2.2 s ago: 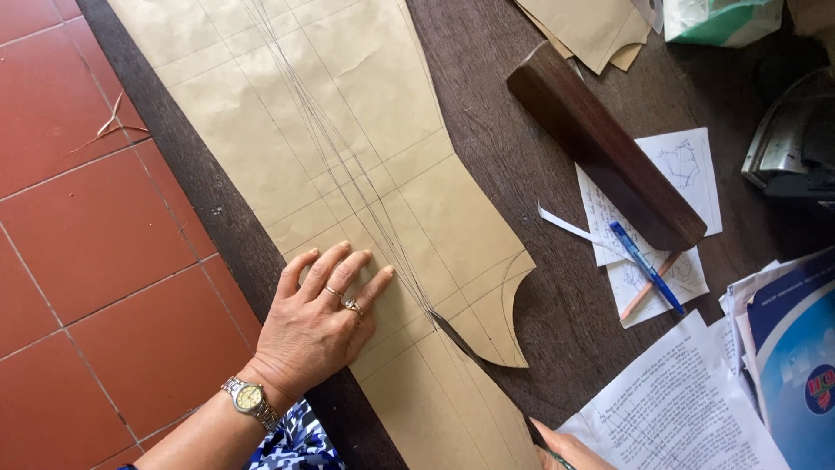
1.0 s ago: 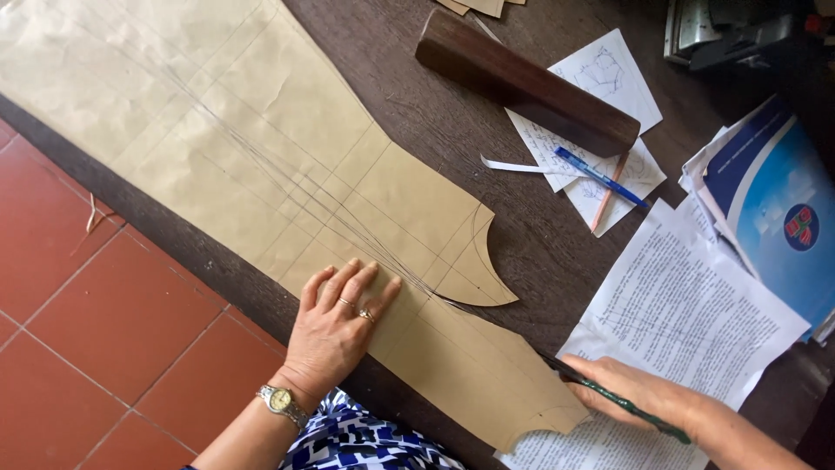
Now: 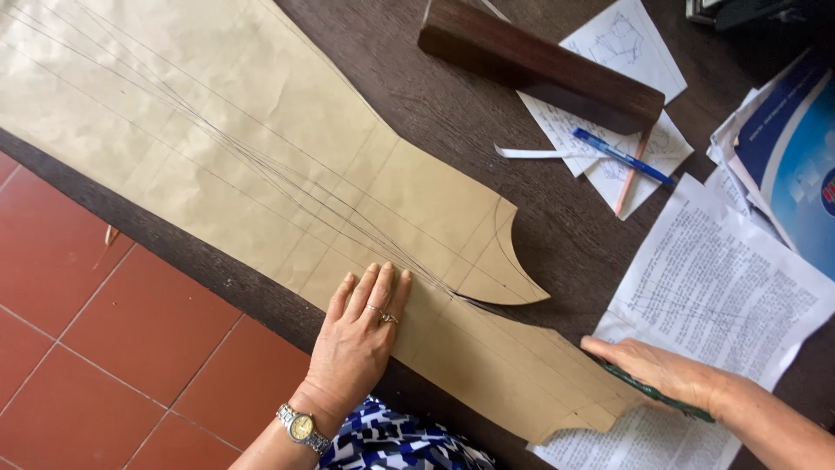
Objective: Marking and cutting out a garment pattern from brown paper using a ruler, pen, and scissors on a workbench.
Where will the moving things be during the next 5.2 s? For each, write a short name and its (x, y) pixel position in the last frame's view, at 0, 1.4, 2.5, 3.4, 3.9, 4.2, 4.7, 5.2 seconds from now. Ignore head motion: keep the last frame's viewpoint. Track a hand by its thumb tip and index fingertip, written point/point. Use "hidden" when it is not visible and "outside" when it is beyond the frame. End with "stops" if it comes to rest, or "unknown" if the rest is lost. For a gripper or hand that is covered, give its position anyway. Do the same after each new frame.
large green-handled scissors: (592, 358) (585, 349) (563, 341) (560, 340) (560, 342) (560, 343) (548, 338) (546, 340)
left hand: (384, 315)/(407, 274) (381, 296)/(374, 257) stops
right hand: (581, 344)/(623, 373) (607, 361)/(566, 340) (573, 362)/(556, 331) (560, 362)/(577, 371) (557, 362)/(577, 370) (556, 362)/(576, 372) (547, 357)/(574, 365) (545, 361)/(565, 369)

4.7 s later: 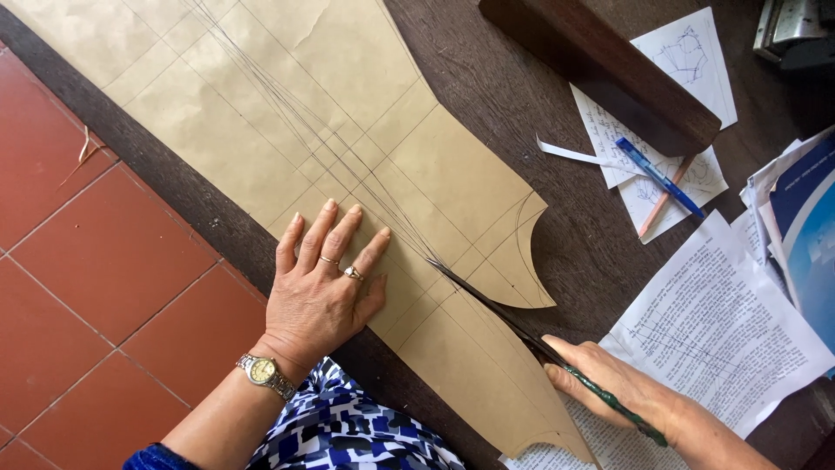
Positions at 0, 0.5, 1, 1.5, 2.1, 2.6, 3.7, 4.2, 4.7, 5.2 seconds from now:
large green-handled scissors: (545, 350) (543, 351) (535, 349) (530, 348) (520, 342) (506, 332) (490, 317) (484, 309) (474, 300) (470, 297)
left hand: (382, 268)/(389, 233) (382, 268)/(389, 233) (383, 270)/(384, 231) (382, 270)/(374, 225) (381, 269)/(373, 224) (376, 267)/(367, 224) (372, 270)/(361, 234) (371, 269)/(361, 236) stops
right hand: (541, 369)/(566, 382) (540, 373)/(557, 385) (529, 367)/(544, 382) (526, 365)/(539, 386) (514, 359)/(536, 375) (501, 351)/(522, 368) (498, 345)/(504, 310) (492, 335)/(491, 306) (468, 320)/(503, 336) (466, 316)/(485, 292)

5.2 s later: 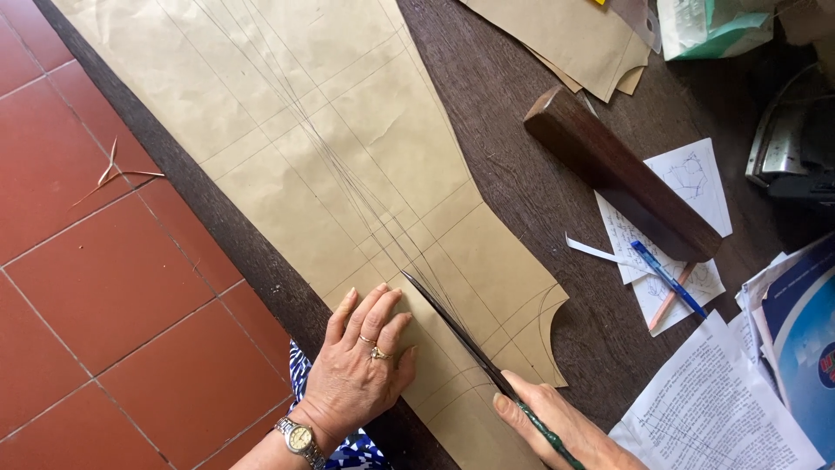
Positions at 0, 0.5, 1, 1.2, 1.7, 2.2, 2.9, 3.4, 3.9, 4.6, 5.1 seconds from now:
large green-handled scissors: (498, 379) (501, 376) (499, 380) (497, 388) (498, 397) (497, 422) (490, 415) (487, 408) (480, 389) (478, 384) (476, 379)
left hand: (414, 347)/(406, 319) (402, 337)/(401, 301) (351, 262)/(351, 223) (350, 265)/(351, 224) (352, 262)/(356, 215) (349, 265)/(354, 215) (352, 265)/(354, 215) (352, 269)/(355, 215) (351, 267)/(338, 219) stops
right hand: (498, 400)/(509, 372) (506, 401)/(506, 371) (503, 403)/(513, 374) outside/(508, 400) (484, 419)/(522, 439) (483, 443)/(514, 456) (499, 443)/(500, 405) (496, 431)/(496, 403) (489, 412)/(488, 389) (480, 409)/(486, 382) (481, 406)/(489, 378)

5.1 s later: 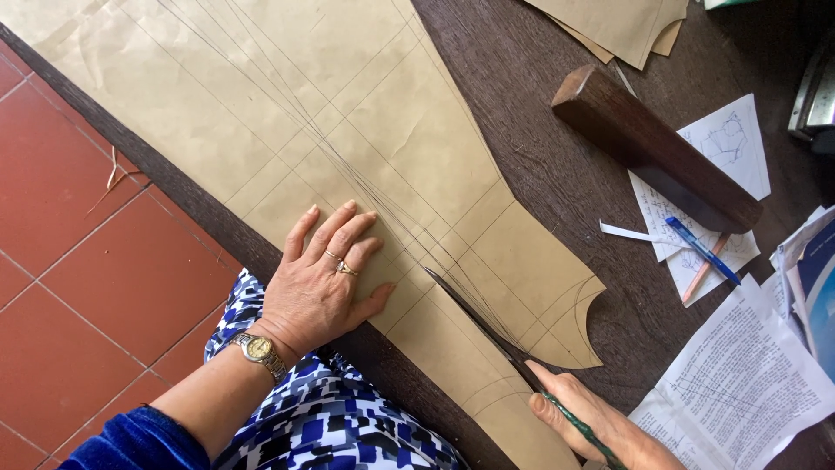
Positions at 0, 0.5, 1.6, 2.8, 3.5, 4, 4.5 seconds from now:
large green-handled scissors: (521, 366) (521, 366) (520, 368) (506, 354) (509, 361) hidden hidden
right hand: (530, 396)/(531, 361) (531, 396)/(524, 363) (528, 398)/(528, 363) (508, 383)/(510, 349) (529, 401)/(509, 354) unknown

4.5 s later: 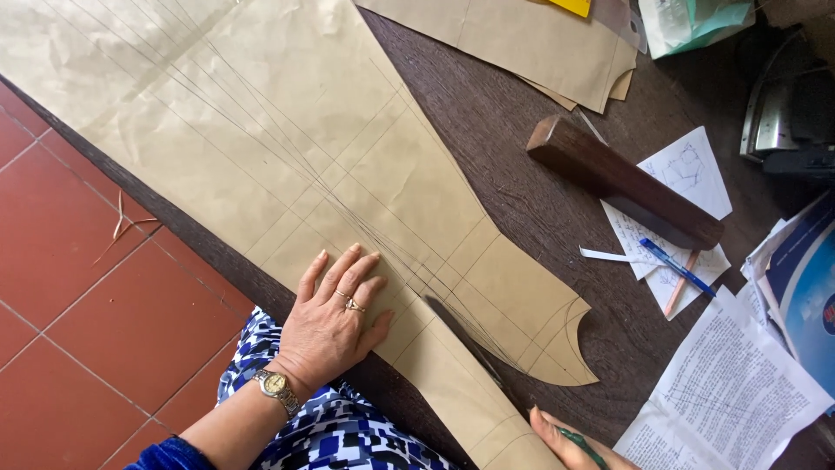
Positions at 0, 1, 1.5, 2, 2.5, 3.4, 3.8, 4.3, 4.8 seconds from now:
large green-handled scissors: hidden (490, 376) (486, 372) (486, 374) (481, 376) (464, 366) (467, 366) (453, 353) (458, 339)
left hand: (392, 310)/(381, 280) (387, 305)/(378, 280) (387, 305)/(378, 280) (345, 291)/(375, 261) (342, 287)/(368, 251) (340, 286)/(362, 251) (340, 286)/(361, 250) (340, 285)/(356, 246) (339, 285)/(347, 249)

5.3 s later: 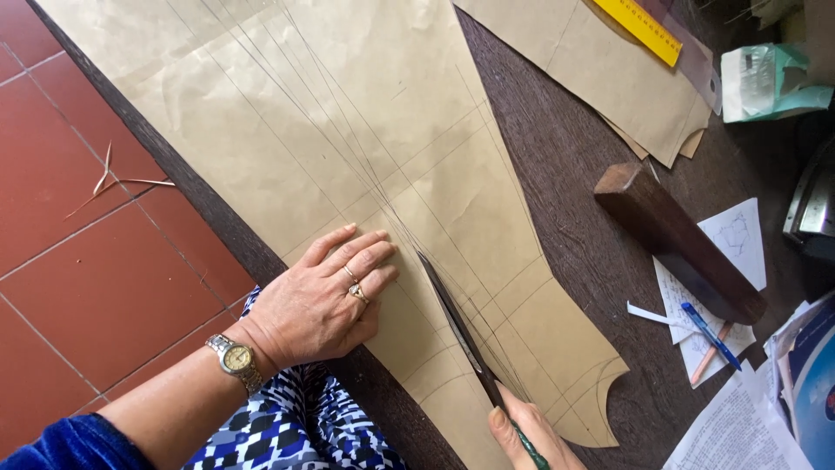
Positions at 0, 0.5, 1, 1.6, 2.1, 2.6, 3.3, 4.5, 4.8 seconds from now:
large green-handled scissors: (485, 376) (482, 373) (477, 362) (475, 356) (473, 352) (471, 351) (514, 419) outside outside
left hand: (379, 307)/(395, 270) (378, 308)/(392, 272) (377, 305)/(391, 272) (377, 303)/(391, 273) (376, 307)/(391, 274) (377, 307)/(391, 273) (382, 307)/(397, 270) (467, 383)/(523, 326) (481, 378)/(514, 322)
right hand: (493, 411)/(471, 365) (489, 404)/(463, 365) (483, 389)/(457, 362) (478, 379)/(452, 354) (479, 377)/(454, 341) (478, 375)/(452, 350) outside/(538, 427) outside outside

